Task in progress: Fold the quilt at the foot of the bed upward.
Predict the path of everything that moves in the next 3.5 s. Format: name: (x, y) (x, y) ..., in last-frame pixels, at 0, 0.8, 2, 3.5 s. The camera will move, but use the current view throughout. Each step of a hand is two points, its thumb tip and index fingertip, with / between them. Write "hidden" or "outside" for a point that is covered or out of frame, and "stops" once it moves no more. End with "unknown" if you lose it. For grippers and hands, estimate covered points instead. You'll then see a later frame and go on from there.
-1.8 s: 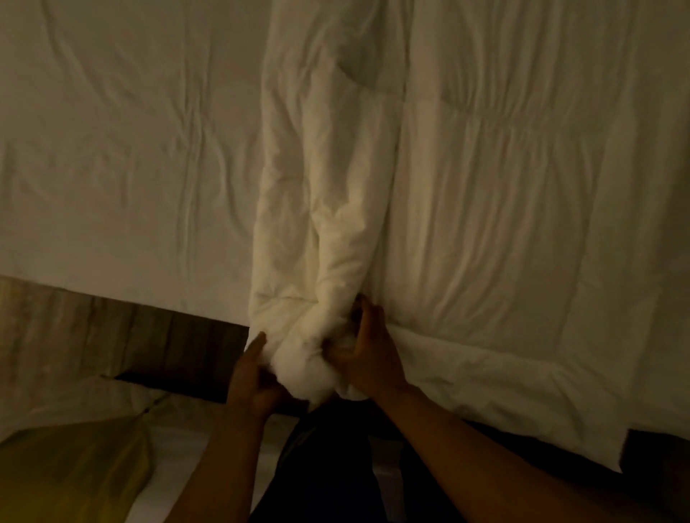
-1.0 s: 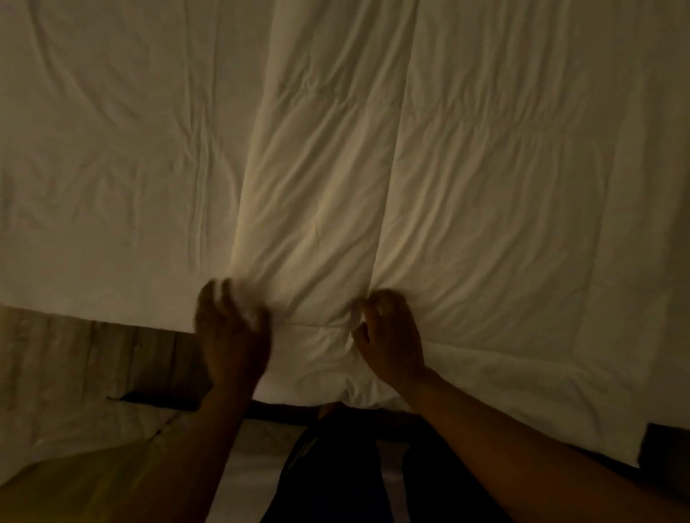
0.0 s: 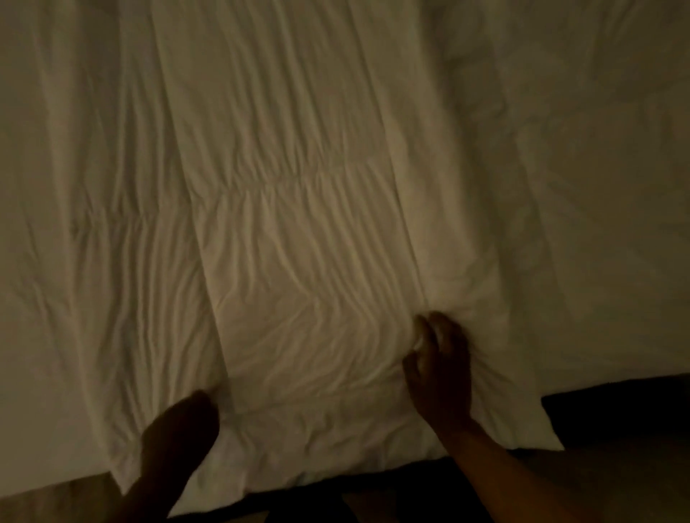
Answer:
white quilt: (334, 183) (346, 87) (346, 87) (581, 156)
left hand: (229, 384)/(214, 396) (325, 116)/(302, 82) (168, 226)/(135, 201) outside/(678, 286)
right hand: (408, 346)/(417, 313) (375, 101)/(389, 65) (320, 158)/(326, 123) outside

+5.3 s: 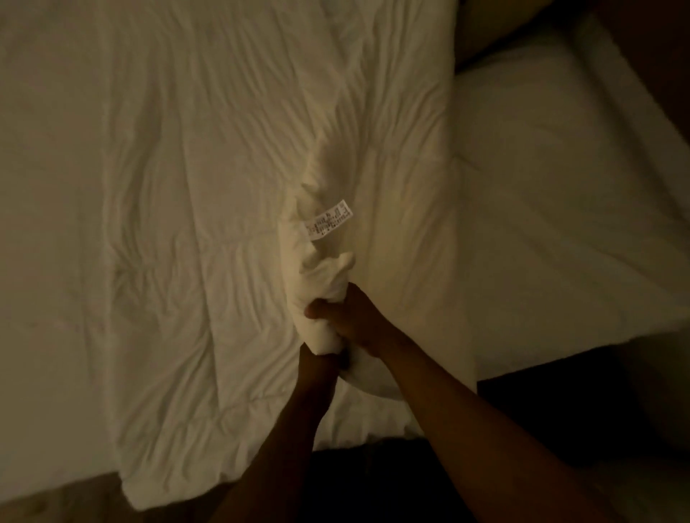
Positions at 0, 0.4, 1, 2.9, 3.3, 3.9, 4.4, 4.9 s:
white quilt: (313, 162) (290, 195) (261, 240) hidden (279, 260) (291, 241) (283, 246) (278, 238)

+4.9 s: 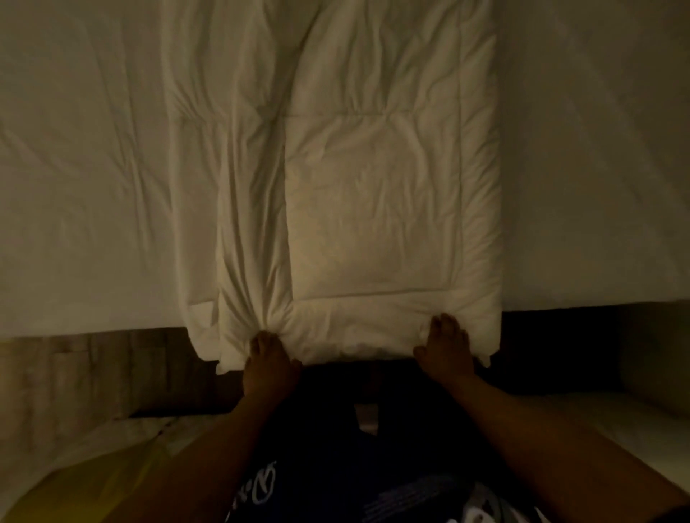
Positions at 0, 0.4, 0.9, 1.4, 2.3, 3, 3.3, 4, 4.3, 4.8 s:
white quilt: (345, 129) (339, 58) (339, 58) (332, 48) (328, 53) (331, 79) (338, 114) stops
left hand: (296, 354)/(271, 335) (287, 286)/(272, 270) (286, 114)/(259, 86) outside outside (282, 116)/(253, 84) (280, 173)/(245, 142) (287, 322)/(247, 303) (286, 354)/(255, 337) (228, 450)/(233, 465)
right hand: (417, 343)/(436, 323) (382, 282)/(395, 264) (354, 100)/(364, 64) (338, 36)/(350, 3) (387, 14)/outside (398, 81)/(419, 50) (411, 158)/(430, 131) (424, 302)/(438, 274) (427, 326)/(438, 311) (321, 354)/(331, 354)

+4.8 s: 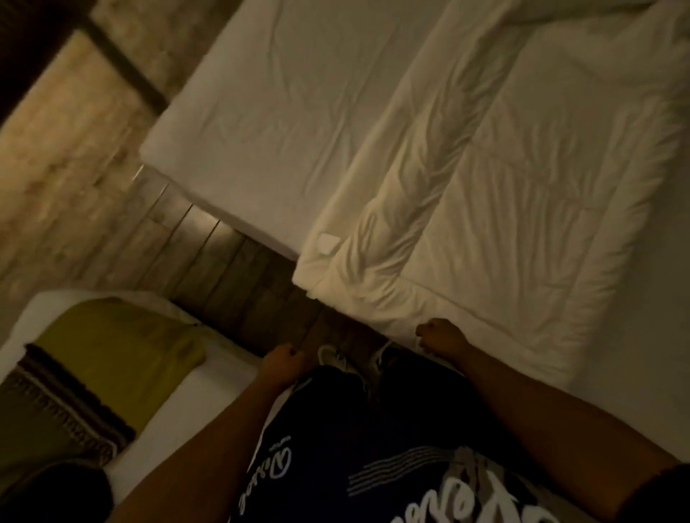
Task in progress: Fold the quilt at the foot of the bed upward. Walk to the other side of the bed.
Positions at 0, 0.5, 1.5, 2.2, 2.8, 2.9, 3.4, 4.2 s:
left hand: (300, 356)/(296, 370) (213, 400)/(222, 405) (37, 319)/(55, 319) outside outside outside outside outside
right hand: (415, 330)/(417, 337) (332, 305)/(335, 315) (121, 163)/(123, 172) (101, 88)/(103, 96) outside outside outside outside

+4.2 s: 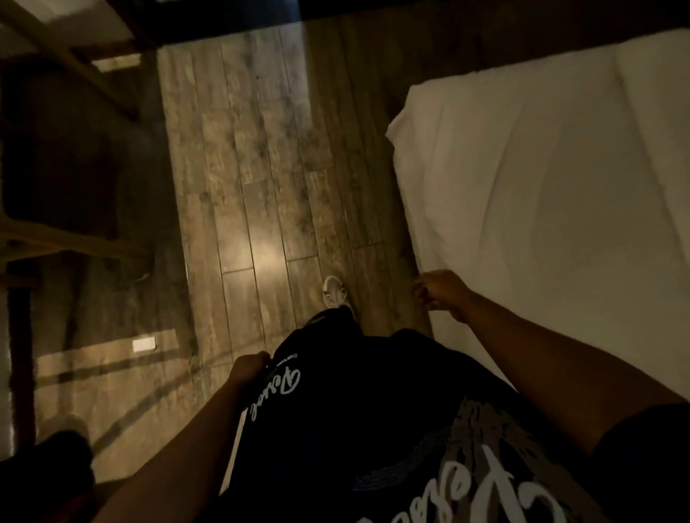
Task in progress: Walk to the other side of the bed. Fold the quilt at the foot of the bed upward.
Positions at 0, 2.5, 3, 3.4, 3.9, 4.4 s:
right hand: (420, 280)/(418, 289) outside unknown

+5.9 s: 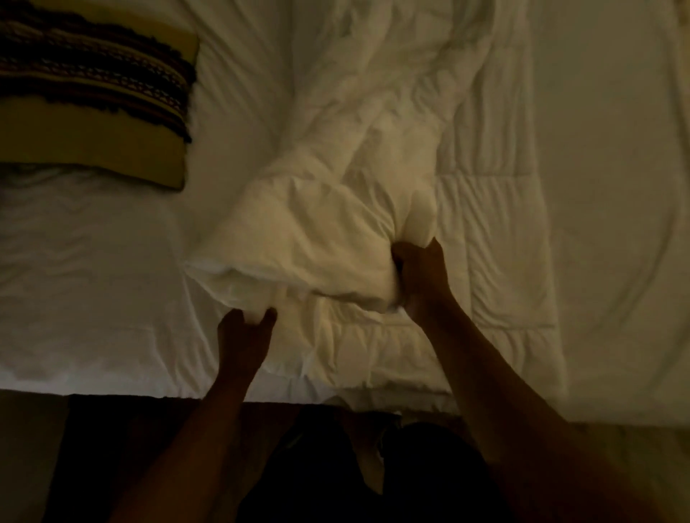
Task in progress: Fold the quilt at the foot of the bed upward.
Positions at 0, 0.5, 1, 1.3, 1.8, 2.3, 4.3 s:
white quilt: (377, 151) (428, 187) (407, 216) (407, 223) (417, 225) (425, 227) (412, 248)
left hand: (278, 308)/(260, 306) (330, 409)/(319, 401) (310, 396)/(290, 378) (283, 358)/(264, 336) (275, 385)/(255, 384) (324, 315)/(305, 292) (330, 353)/(333, 344)
right hand: (390, 252)/(390, 227) (621, 389)/(613, 371) (533, 363)/(553, 365) (527, 292)/(548, 300) (552, 293)/(572, 297) (493, 305)/(508, 284) (473, 366)/(458, 361)

